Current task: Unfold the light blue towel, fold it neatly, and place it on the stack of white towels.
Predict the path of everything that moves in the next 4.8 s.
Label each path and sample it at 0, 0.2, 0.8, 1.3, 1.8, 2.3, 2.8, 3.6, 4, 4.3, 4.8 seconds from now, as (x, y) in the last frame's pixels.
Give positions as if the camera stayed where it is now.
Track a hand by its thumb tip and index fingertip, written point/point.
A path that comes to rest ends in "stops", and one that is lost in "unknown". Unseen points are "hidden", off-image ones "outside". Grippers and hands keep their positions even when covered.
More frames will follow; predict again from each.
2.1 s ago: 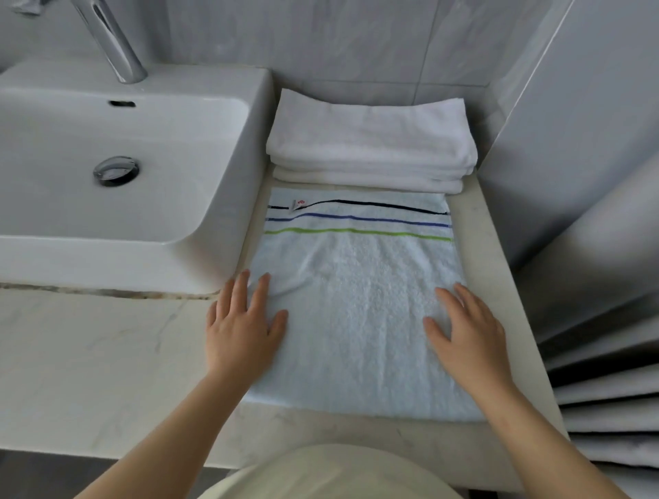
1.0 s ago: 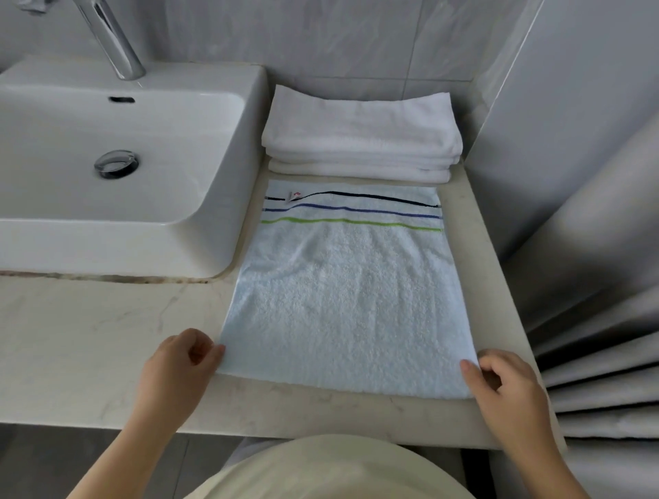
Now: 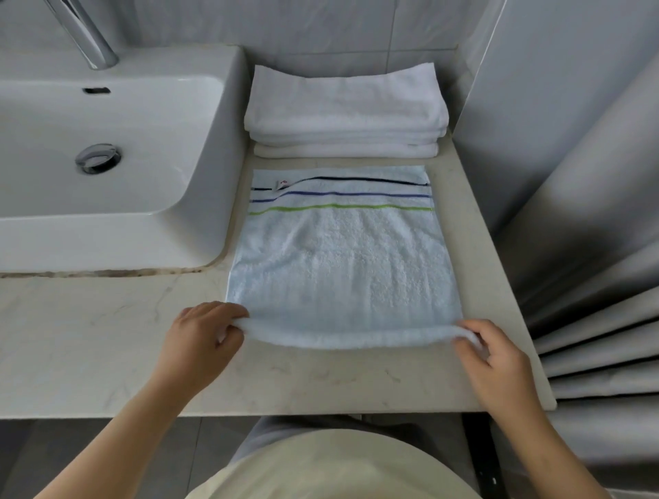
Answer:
light blue striped towel: (344, 262) (345, 271) (356, 255) (353, 263) (351, 281) (356, 287) (358, 284) (353, 263) (356, 255) (356, 258) (350, 258)
left hand: (236, 327)/(248, 319) (258, 321)/(251, 286) (244, 218)/(247, 233) (239, 221)/(255, 231) (254, 263)/(265, 266) (286, 248)/(281, 237) (284, 233)/(288, 213) (293, 215)/(286, 214) (285, 202)/(281, 202) (284, 212)/(281, 196) (261, 267)/(250, 263)
right hand: (453, 330)/(451, 333) (447, 308)/(452, 313) (461, 244)/(463, 248) (451, 222)/(442, 219) (439, 274)/(432, 270) (444, 275)/(435, 279) (443, 276)/(436, 278) (438, 224)/(440, 232) (444, 211)/(445, 226) (431, 229)/(445, 224) (435, 266)/(448, 278)

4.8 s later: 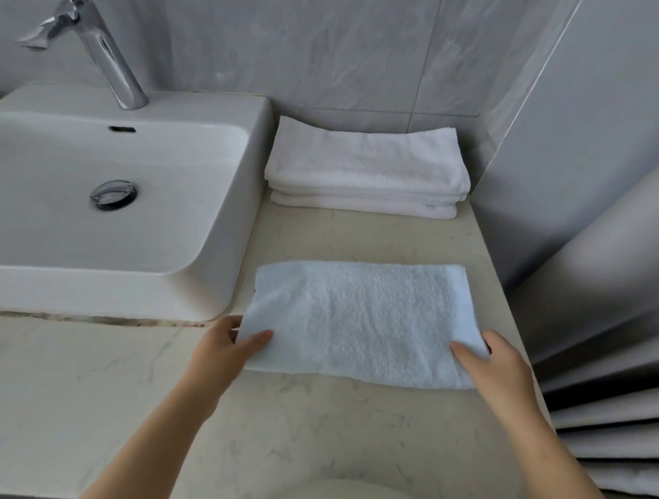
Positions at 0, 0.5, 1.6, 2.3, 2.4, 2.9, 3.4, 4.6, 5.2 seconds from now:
light blue striped towel: (362, 322) (361, 325) (358, 332) (357, 333) (357, 333) (356, 333) (356, 340) (354, 351) (363, 351)
left hand: (269, 330)/(257, 321) (257, 329)/(246, 324) (262, 343)/(249, 344) (256, 355)/(256, 361) (260, 361)/(249, 367) (250, 352)/(249, 346) (268, 381)/(263, 368) (264, 349)/(263, 331) (273, 324)/(263, 292)
right hand: (454, 343)/(468, 359) (460, 349)/(472, 367) (459, 352)/(468, 370) (459, 353)/(472, 372) (460, 352)/(474, 373) (461, 354)/(472, 373) (453, 356)/(473, 374) (450, 346)/(450, 348) (432, 325)/(430, 320)

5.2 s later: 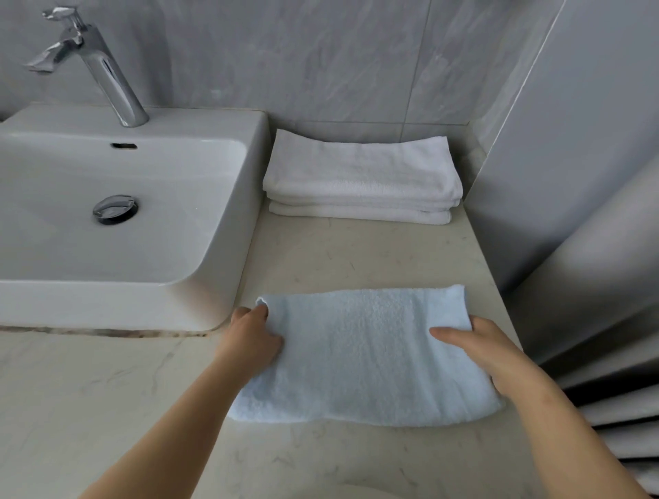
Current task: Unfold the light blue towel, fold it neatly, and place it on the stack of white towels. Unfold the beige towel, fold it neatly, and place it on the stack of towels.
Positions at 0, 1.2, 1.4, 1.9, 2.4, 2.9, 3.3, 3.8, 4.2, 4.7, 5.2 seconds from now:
light blue striped towel: (364, 355) (390, 313) (387, 298) (378, 297) (380, 167) (361, 168) (365, 164) (359, 164) stops
left hand: (274, 331)/(263, 301) (312, 311)/(287, 286) (298, 292)/(278, 269) (304, 257)/(292, 257) (276, 133)/(293, 129) (300, 161)/(291, 153) (300, 162)/(303, 143) (317, 236)/(319, 218) (235, 359)/(236, 335) outside outside
right hand: (430, 328)/(428, 323) (472, 296)/(470, 310) (480, 279)/(483, 292) (455, 286)/(454, 286) (473, 146)/(468, 140) (430, 170)/(431, 162) (427, 175)/(438, 159) (357, 238)/(362, 217) (257, 337)/(256, 313) outside outside

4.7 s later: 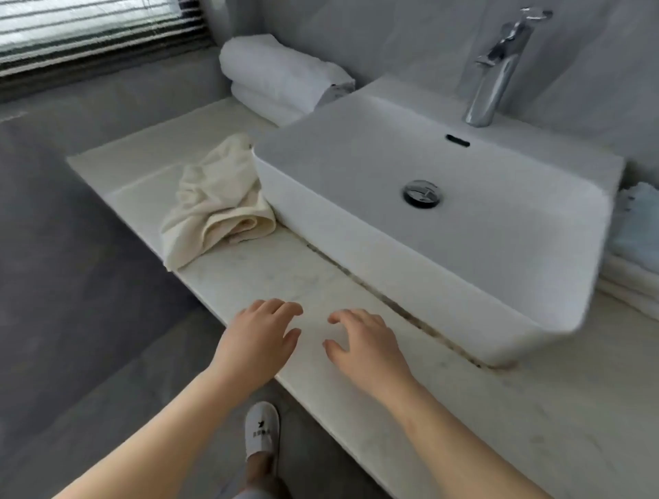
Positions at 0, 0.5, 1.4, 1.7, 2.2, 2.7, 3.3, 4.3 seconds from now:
beige towel with red band: (218, 204) (218, 204) (295, 260) (370, 318) (549, 414) outside (638, 480) outside
left hand: (303, 318)/(307, 293) (198, 253)/(206, 218) (333, 315)/(312, 311) (459, 400)/(426, 392) outside outside outside/(617, 382) (595, 420)/(551, 402)
right hand: (324, 333)/(325, 309) (235, 258)/(255, 217) (340, 316)/(346, 307) (465, 392)/(465, 385) outside outside outside outside

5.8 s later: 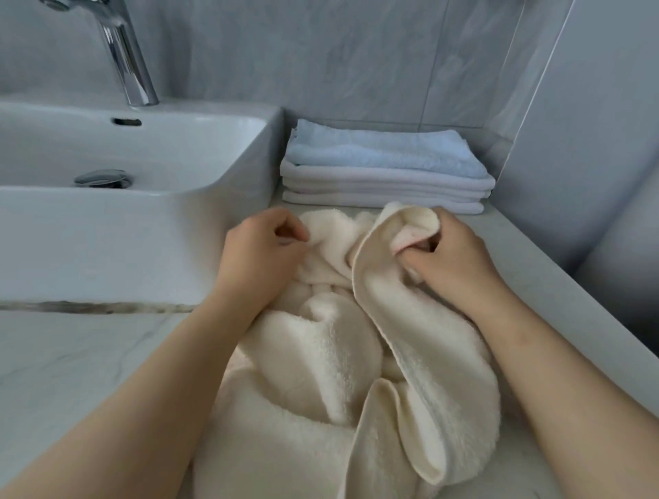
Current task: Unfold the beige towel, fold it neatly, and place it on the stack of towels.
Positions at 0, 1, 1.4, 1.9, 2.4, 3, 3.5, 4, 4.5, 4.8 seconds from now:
beige towel with red band: (345, 360) (359, 364) (368, 338) (367, 346) (376, 349) (372, 338) (368, 335) (377, 349) (377, 344) (374, 338)
left hand: (293, 237)/(306, 235) (370, 294)/(347, 233) (312, 187)/(298, 161) (297, 247)/(319, 238) (325, 239)/(307, 227) (301, 229)/(316, 216) (378, 254)/(357, 216) (371, 290)/(350, 292) (356, 251)/(340, 233) (357, 245)/(340, 235)
right hand: (399, 242)/(404, 226) (389, 277)/(388, 229) (445, 237)/(448, 216) (420, 252)/(425, 242) (423, 237)/(451, 267) (434, 230)/(428, 222) (398, 245)/(396, 222) (392, 269)/(409, 296) (421, 250)/(460, 230) (427, 251)/(445, 248)

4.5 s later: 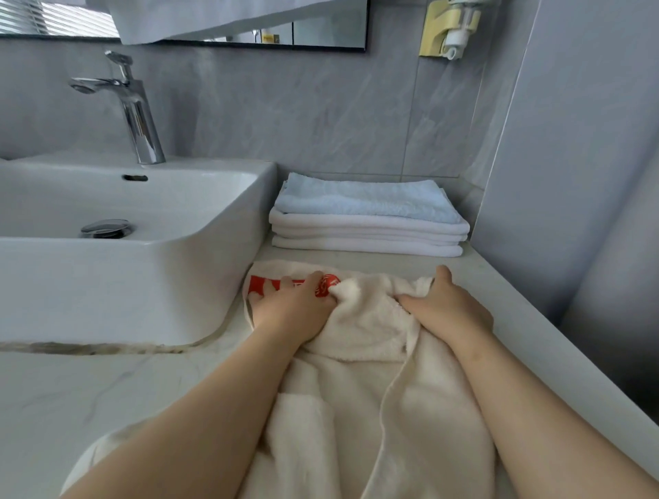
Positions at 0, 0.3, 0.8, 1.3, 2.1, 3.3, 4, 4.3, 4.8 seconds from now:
beige towel with red band: (355, 386) (352, 380) (355, 372) (354, 370) (319, 392) (341, 454) (363, 434) (358, 400) (356, 400)
left hand: (334, 292)/(322, 276) (335, 287)/(322, 277) (320, 292)/(313, 277) (332, 291)/(315, 271) (313, 310)/(325, 292) (362, 391)/(348, 349) (321, 293)/(316, 292) (339, 317)/(327, 288) (324, 305)/(331, 283)
right hand: (397, 290)/(435, 271) (402, 291)/(418, 289) (447, 295)/(453, 282) (382, 300)/(394, 289) (347, 311)/(348, 307) (437, 380)/(425, 345) (451, 289)/(436, 286) (395, 317)/(402, 294) (406, 297)/(412, 275)

